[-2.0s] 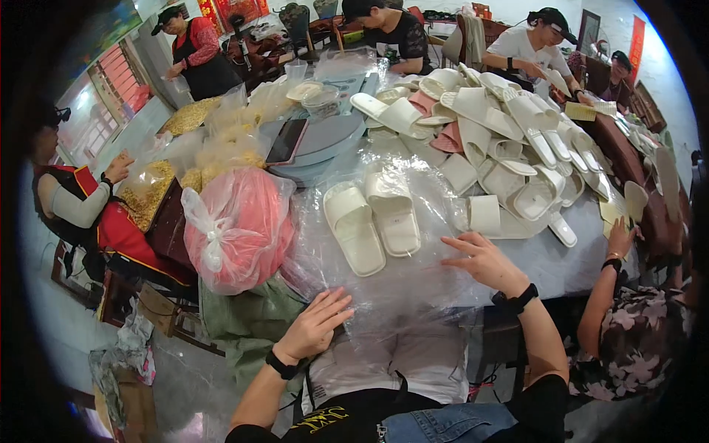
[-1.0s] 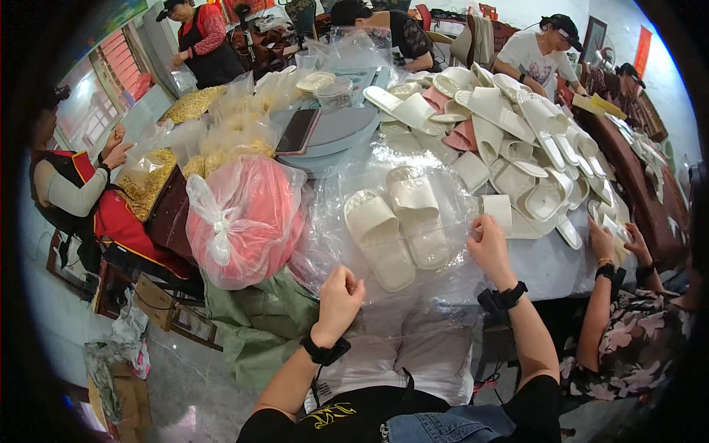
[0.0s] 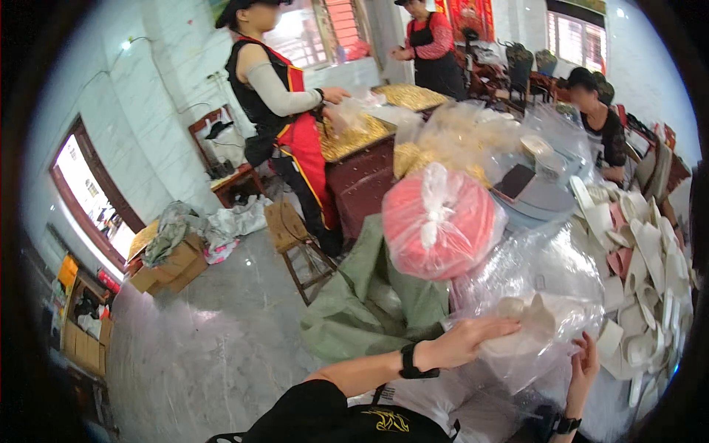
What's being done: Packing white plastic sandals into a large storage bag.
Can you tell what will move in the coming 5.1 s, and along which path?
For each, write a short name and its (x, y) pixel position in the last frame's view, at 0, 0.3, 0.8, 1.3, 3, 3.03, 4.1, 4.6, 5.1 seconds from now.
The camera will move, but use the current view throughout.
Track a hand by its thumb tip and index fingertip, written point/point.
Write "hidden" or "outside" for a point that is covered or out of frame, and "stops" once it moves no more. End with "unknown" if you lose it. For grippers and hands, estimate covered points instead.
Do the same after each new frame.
pair of white sandals in a clear plastic bag: (525, 330) (426, 339) (350, 290) (366, 293) (392, 321) (396, 319) hidden hidden hidden
large green woven sack: (371, 299) (371, 299) (371, 299) (394, 318) (375, 322) (379, 321) (383, 328) (387, 313) (390, 305)
left hand: (481, 341)/(515, 322) (369, 349)/(386, 327) (339, 295)/(344, 290) (350, 303)/(354, 292) (397, 350)/(403, 335) (396, 348)/(403, 331) (321, 333)/(321, 321) (400, 343)/(401, 338) (501, 344)/(528, 327)
right hand: (571, 356)/(581, 333) (572, 355)/(577, 339) (560, 364)/(565, 343) (376, 361)/(374, 351) (349, 419)/(346, 419) (349, 420)/(346, 420) (355, 411)/(351, 408) (410, 397)/(403, 386) (657, 305)/(662, 286)

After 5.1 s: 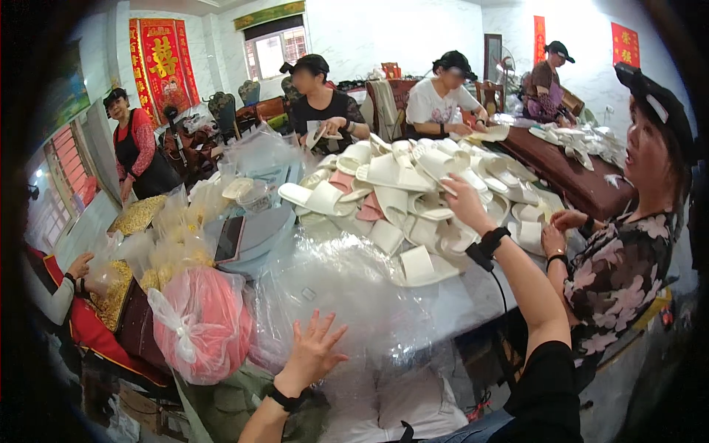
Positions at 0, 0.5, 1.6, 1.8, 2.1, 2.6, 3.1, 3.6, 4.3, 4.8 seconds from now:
pair of white plastic sandals: (449, 166) (448, 174) (428, 282) (424, 335) (415, 383) (401, 347) (345, 284) (348, 299) stops
clear plastic bag: (338, 299) (338, 299) (338, 299) (338, 299) (332, 299) (326, 307) (329, 304) (339, 309) (349, 320) (349, 320)
left hand: (342, 357)/(343, 329) (348, 347)/(344, 315) (353, 349)/(336, 317) (350, 349)/(339, 322) (342, 337)/(340, 327) (377, 354)/(372, 333) (373, 357)/(372, 335) (351, 363)/(343, 334) (334, 392)/(355, 369) (334, 386)/(345, 373)
right hand: (447, 198)/(437, 183) (450, 178)/(446, 173) (460, 301)/(445, 291) (459, 348)/(444, 345) (450, 393)/(430, 386) (413, 351)/(400, 343) (353, 297)/(351, 287) (376, 347)/(359, 331) (441, 334)/(414, 325) (435, 351)/(424, 341)

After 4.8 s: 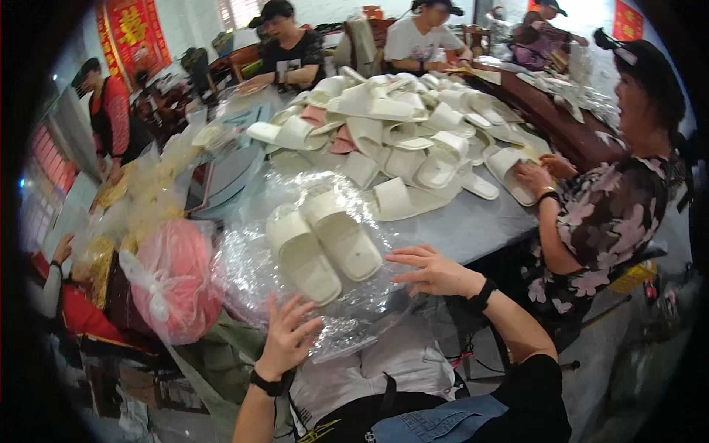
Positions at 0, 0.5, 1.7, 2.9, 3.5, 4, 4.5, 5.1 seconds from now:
pair of white plastic sandals: (322, 244) (324, 256) (282, 258) (220, 412) (218, 375) (227, 377) (227, 377) hidden
clear plastic bag: (319, 264) (321, 256) (283, 263) (220, 410) (216, 372) (227, 377) (227, 377) hidden
large green woven sack: (222, 371) (222, 371) (222, 371) (222, 371) (238, 384) (240, 382) (243, 387) (252, 388)
left hand: (310, 335)/(318, 320) (296, 312)/(293, 314) (293, 303)/(282, 272) (225, 431)/(220, 424) (228, 389)/(221, 380) (223, 396)/(222, 393) (218, 401)/(213, 397) (248, 395)/(238, 392)
right hand: (412, 294)/(400, 283) (396, 261)/(401, 261) (361, 301)/(340, 273) (316, 426)/(273, 417) (318, 419)/(316, 419) (323, 427)/(322, 424) (325, 431)/(327, 426) (312, 431)/(302, 428)

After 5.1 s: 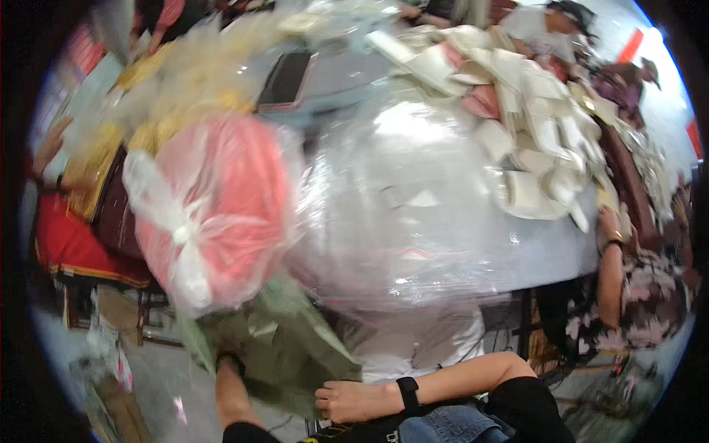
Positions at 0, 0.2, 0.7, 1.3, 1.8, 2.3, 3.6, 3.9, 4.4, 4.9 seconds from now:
pair of white plastic sandals: hidden hidden (558, 107) (537, 107) (585, 180) (501, 314) (391, 186) (414, 190) (414, 190) (413, 209)
clear plastic bag: (404, 205) (404, 205) (404, 205) (404, 205) (414, 198) (420, 206) (419, 209) (414, 219) (414, 219) (408, 214)
large green woven sack: (271, 349) (272, 331) (277, 343) (297, 387) stops
left hand: (248, 340)/(236, 333) (255, 332)/(244, 327) (378, 310)/(399, 285) (401, 286)/(417, 231) (406, 268)/(417, 247) (431, 264)/(442, 248) (424, 316)/(451, 295) (380, 310)/(424, 277) (388, 319)/(414, 294) (358, 296)/(361, 298)
right hand: (344, 418)/(332, 412) (364, 379)/(334, 368) (517, 143)/(523, 116) (536, 111)/(532, 109) (589, 200)/(586, 182) (510, 329)/(500, 320) (391, 192)/(393, 174) (466, 294)/(465, 274) (512, 244)/(486, 237) (489, 247)/(489, 242)

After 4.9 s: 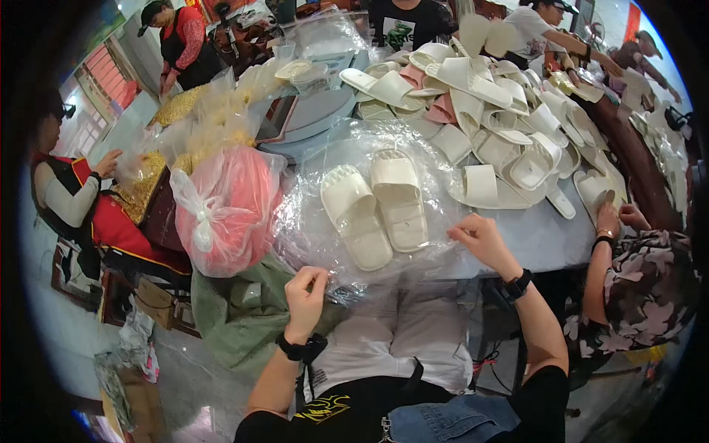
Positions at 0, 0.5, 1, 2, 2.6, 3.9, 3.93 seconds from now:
pair of white plastic sandals: (378, 208) (375, 202) (382, 210) (222, 328) (268, 302) hidden hidden
clear plastic bag: (374, 213) (376, 204) (381, 210) (223, 332) (269, 302) hidden hidden
large green woven sack: (244, 308) (244, 308) (244, 308) (264, 315) (246, 326) (271, 327) (270, 328)
left hand: (326, 274)/(329, 276) (385, 274)/(404, 250) (400, 261)/(397, 216) (206, 363)/(202, 341) (257, 309)/(255, 303) (297, 373)/(291, 359) (295, 371)/(289, 355)
right hand: (452, 237)/(455, 233) (442, 234)/(447, 205) (439, 231)/(426, 223) (323, 351)/(324, 341) (325, 403)/(324, 403) (325, 415)/(326, 412) (326, 414)/(328, 411)

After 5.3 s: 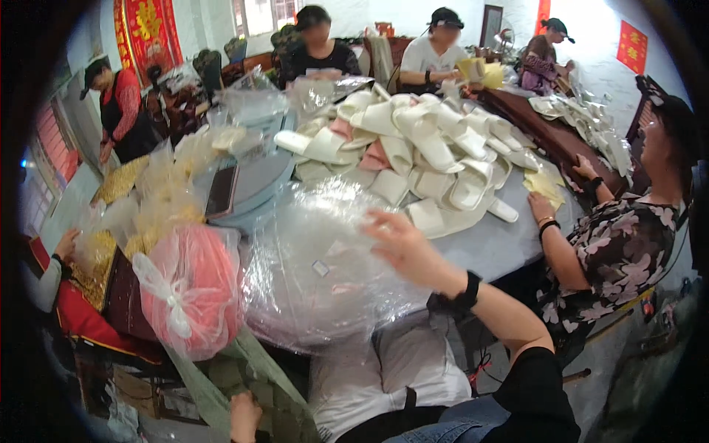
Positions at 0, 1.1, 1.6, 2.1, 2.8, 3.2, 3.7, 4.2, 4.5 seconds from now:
pair of white plastic sandals: (434, 133) (435, 122) (457, 259) (457, 291) (419, 261) (368, 260) (433, 222) (439, 316) (407, 343)
clear plastic bag: (327, 260) (327, 260) (331, 254) (321, 259) (315, 243) (312, 278) (320, 274) (319, 253) (322, 255)
large green woven sack: (249, 382) (236, 397) stops
left hand: (258, 403)/(251, 395) (341, 309)/(328, 284) (347, 316)/(338, 290) (333, 326)/(334, 304) (311, 317)/(314, 314) (345, 360)/(353, 352) (300, 329)/(307, 310) (335, 312)/(329, 298) (342, 313)/(333, 294)
right hand: (376, 253)/(358, 227) (444, 138)/(440, 122) (479, 280)/(469, 266) (478, 306)/(471, 293) (450, 283)/(439, 274) (376, 268)/(368, 266) (449, 254)/(447, 251) (467, 330)/(457, 324) (428, 351)/(418, 346)

